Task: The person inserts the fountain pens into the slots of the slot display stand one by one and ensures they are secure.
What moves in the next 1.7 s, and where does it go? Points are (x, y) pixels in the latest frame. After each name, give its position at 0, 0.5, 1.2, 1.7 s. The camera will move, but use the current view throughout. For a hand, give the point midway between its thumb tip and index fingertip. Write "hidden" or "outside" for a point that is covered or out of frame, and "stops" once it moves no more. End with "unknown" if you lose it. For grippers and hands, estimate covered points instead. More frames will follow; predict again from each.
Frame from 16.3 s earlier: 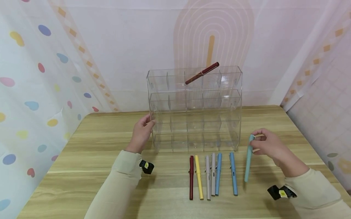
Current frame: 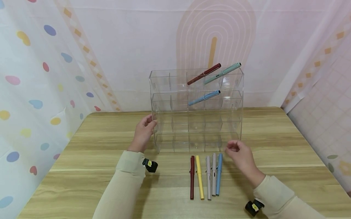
right hand: (218, 147) (214, 153) (210, 157) (210, 157)

